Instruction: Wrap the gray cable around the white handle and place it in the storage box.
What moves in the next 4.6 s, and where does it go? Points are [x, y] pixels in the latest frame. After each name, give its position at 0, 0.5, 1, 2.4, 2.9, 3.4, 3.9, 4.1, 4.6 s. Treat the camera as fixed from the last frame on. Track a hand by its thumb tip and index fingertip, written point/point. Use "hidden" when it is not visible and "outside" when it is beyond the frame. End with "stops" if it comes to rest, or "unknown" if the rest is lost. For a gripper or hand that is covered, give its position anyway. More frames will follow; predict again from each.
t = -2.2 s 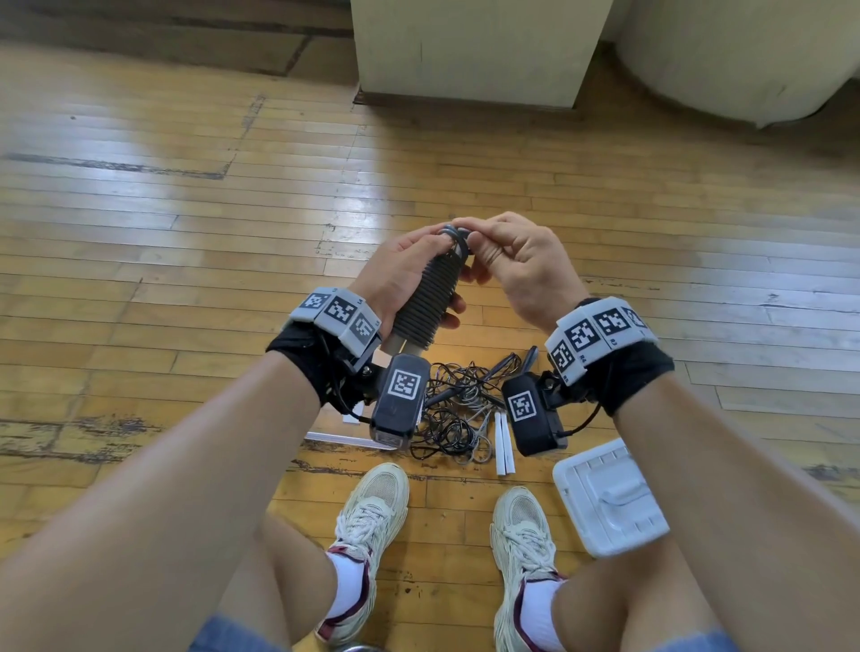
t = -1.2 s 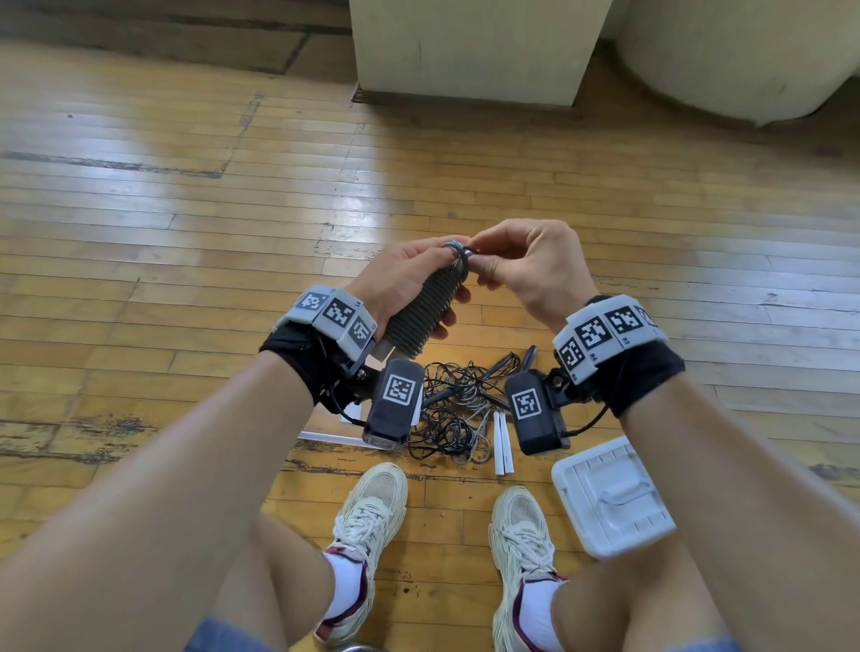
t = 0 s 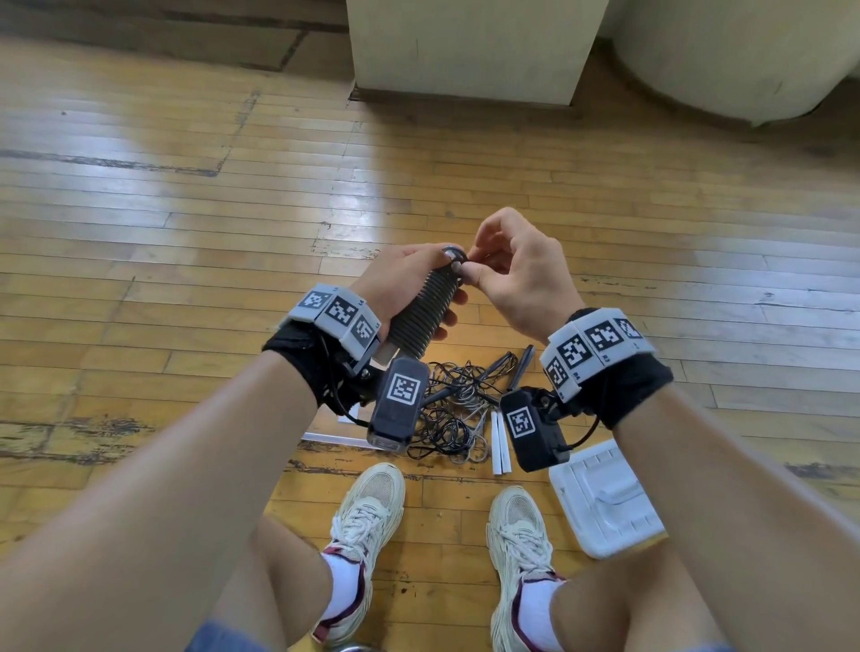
white-handled jump rope fully coiled in gray cable: [422, 308] [416, 316] [419, 331] [429, 298] [425, 302] [422, 300] [404, 300] [385, 308] [366, 381]
left hand: [454, 256]/[471, 265] [457, 268]/[465, 288] [457, 316]/[467, 302] [449, 257]/[444, 237] [456, 295]/[439, 256] [442, 266]/[435, 267] [406, 270]/[401, 272] [372, 276]/[377, 292] [332, 345]/[328, 353]
right hand: [464, 267]/[475, 249] [459, 278]/[447, 262] [462, 291]/[462, 283] [465, 267]/[463, 267] [473, 265]/[469, 265] [443, 283]/[441, 273] [379, 316]/[399, 272] [365, 326]/[385, 288] [345, 385]/[353, 355]

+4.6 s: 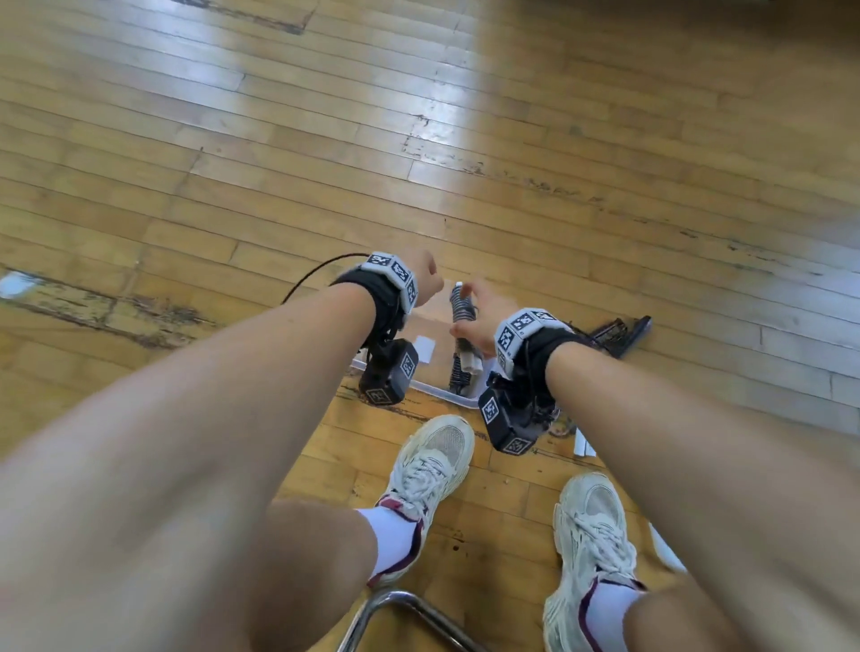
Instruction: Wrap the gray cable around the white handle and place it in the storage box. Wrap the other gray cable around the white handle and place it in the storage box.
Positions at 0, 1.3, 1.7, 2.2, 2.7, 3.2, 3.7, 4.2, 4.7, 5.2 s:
white-handled jump rope fully coiled in gray cable: [464, 327] [432, 350] stops
white-handled jump rope with loose gray cable: [585, 438] [585, 438] [585, 438] [585, 438] [583, 413] [587, 391] [669, 319] [757, 301] [699, 269] [649, 197]
left hand: [437, 277]/[429, 285] [438, 326]/[430, 306] [481, 313]/[477, 288] [553, 353]/[545, 351] [571, 387]/[560, 382] [579, 377]/[564, 385] [678, 297]/[646, 306] [746, 244]/[720, 267] [733, 231]/[719, 253] [642, 112]/[641, 133]
right hand: [447, 330]/[458, 295] [454, 325]/[452, 314] [521, 324]/[529, 302] [585, 390]/[589, 391] [588, 415]/[597, 409] [576, 396]/[587, 398] [642, 319]/[640, 292] [735, 303]/[716, 265] [743, 257]/[738, 228] [772, 255]/[749, 283]

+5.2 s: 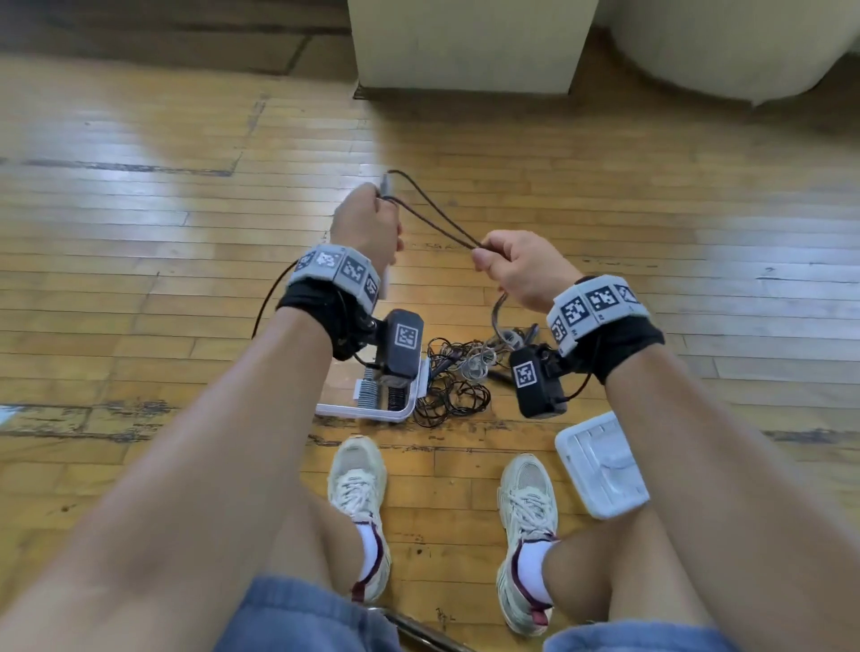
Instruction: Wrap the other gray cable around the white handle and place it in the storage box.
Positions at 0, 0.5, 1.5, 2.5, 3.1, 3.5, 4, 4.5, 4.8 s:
white-handled jump rope with loose gray cable: [386, 237] [404, 231] [419, 227] [467, 223] [446, 247] [452, 263] [463, 245] [467, 269] [460, 258]
left hand: [388, 198]/[396, 207] [435, 205]/[426, 209] [443, 207]/[441, 229] [466, 207]/[421, 180] [450, 269]/[438, 257] [450, 275]/[443, 271] [500, 267]/[460, 263] [499, 284]/[474, 265] [489, 271]/[471, 244]
right hand: [472, 252]/[474, 269] [503, 220]/[497, 241] [480, 205]/[464, 229] [478, 261]/[486, 252] [455, 266]/[462, 238] [475, 254]/[490, 271] [504, 231]/[498, 251] [502, 253]/[500, 271] [499, 247]/[505, 269]

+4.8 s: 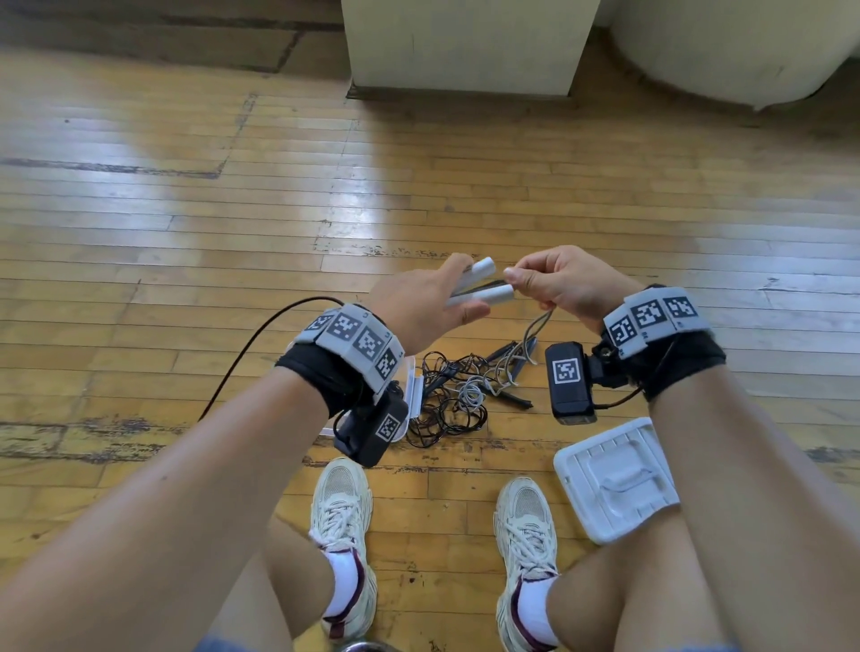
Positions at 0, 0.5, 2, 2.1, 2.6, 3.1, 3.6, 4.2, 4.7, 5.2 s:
white-handled jump rope with loose gray cable: [457, 289] [465, 288] [461, 304] [459, 298] [449, 284] [447, 269] [446, 266] [433, 263] [443, 260] [444, 272]
left hand: [489, 300]/[469, 268] [483, 298]/[468, 282] [480, 305]/[452, 304] [480, 298]/[451, 298] [460, 273]/[444, 281] [458, 256]/[464, 266] [479, 290]/[463, 285] [450, 269]/[429, 265] [464, 266]/[450, 274] [459, 240]/[471, 264]
right hand: [499, 273]/[506, 297] [507, 268]/[509, 285] [490, 271]/[489, 285] [491, 263]/[490, 285] [482, 267]/[481, 275] [479, 259]/[487, 283] [478, 247]/[474, 254] [466, 234]/[478, 248] [485, 259]/[485, 262] [483, 246]/[489, 247]

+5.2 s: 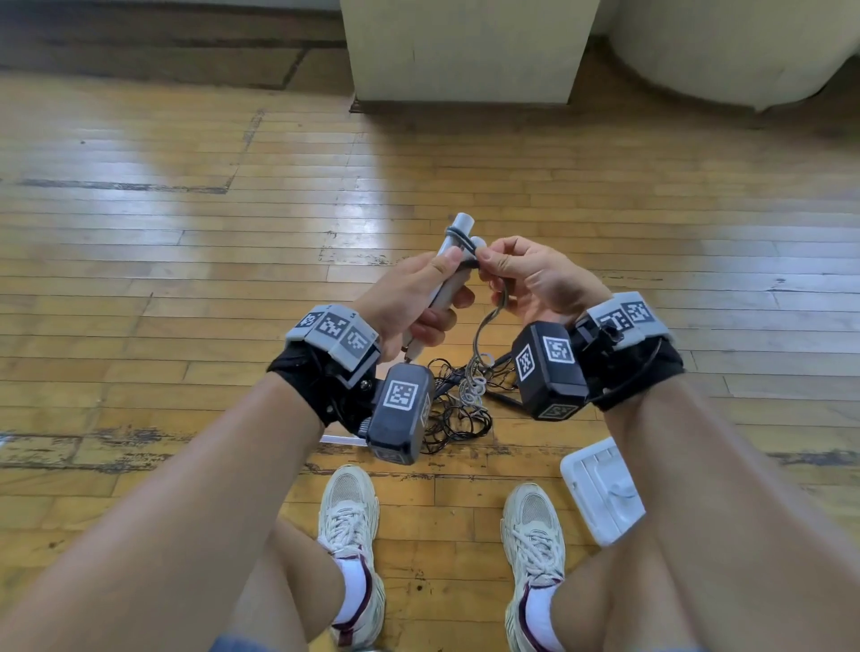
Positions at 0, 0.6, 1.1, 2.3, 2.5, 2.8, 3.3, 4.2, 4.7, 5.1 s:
white-handled jump rope with loose gray cable: [442, 281] [443, 282] [451, 274] [425, 278] [426, 281] [437, 284] [452, 271] [441, 266] [444, 267] [438, 261]
left hand: [455, 249]/[469, 272] [476, 281]/[458, 279] [451, 289]/[442, 266] [448, 241]/[451, 274] [450, 240]/[456, 280] [455, 242]/[474, 307] [454, 288]/[439, 256] [441, 278]/[429, 245] [441, 285]/[434, 255] [432, 271]/[438, 225]
right hand: [479, 254]/[486, 255] [480, 256]/[467, 268] [475, 259]/[465, 269] [461, 251]/[456, 264] [461, 249]/[468, 257] [465, 251]/[455, 232] [461, 255]/[466, 245] [464, 282]/[462, 278] [455, 264]/[453, 286] [473, 273]/[479, 291]

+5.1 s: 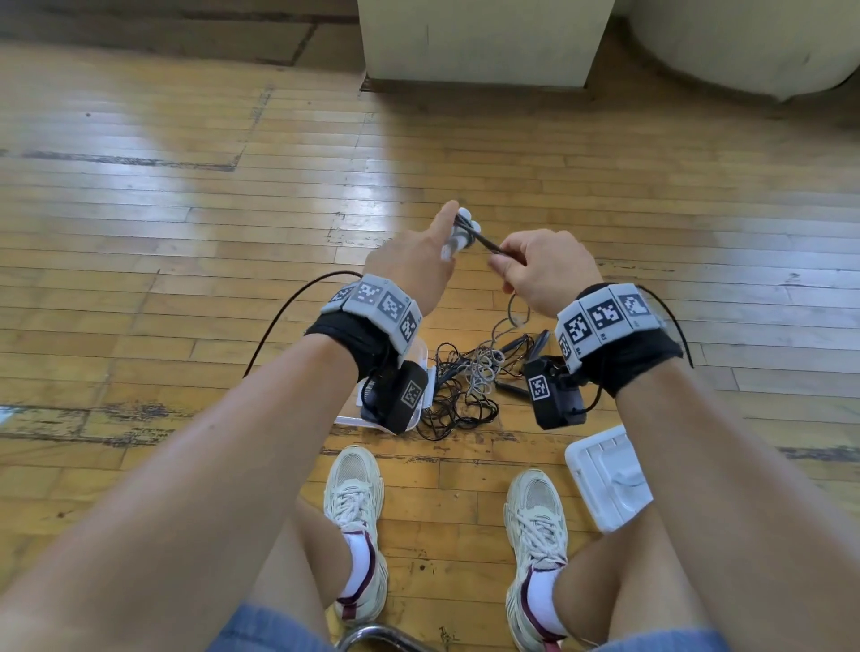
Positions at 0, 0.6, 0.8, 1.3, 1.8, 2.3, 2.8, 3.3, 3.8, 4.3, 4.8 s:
white-handled jump rope with loose gray cable: [456, 239] [434, 216] [457, 229] [462, 239] [457, 231] [457, 240] [460, 228] [476, 231] [454, 229] [461, 239] [475, 226]
left hand: [450, 250]/[456, 203] [435, 227]/[424, 170] [458, 237]/[453, 178] [462, 247]/[462, 188] [468, 240]/[449, 214] [464, 254]/[449, 216] [478, 229]/[459, 217] [486, 243]/[481, 247] [459, 218]/[460, 222] [470, 219]/[490, 225] [479, 234]/[459, 223]
right hand: [491, 252]/[496, 272] [486, 290]/[493, 291] [466, 245]/[462, 255] [485, 233]/[471, 260] [489, 227]/[483, 243] [485, 225]/[471, 225] [497, 214]/[497, 203] [495, 216]/[503, 195] [486, 225]/[485, 232] [503, 222]/[495, 187] [495, 225]/[503, 205]

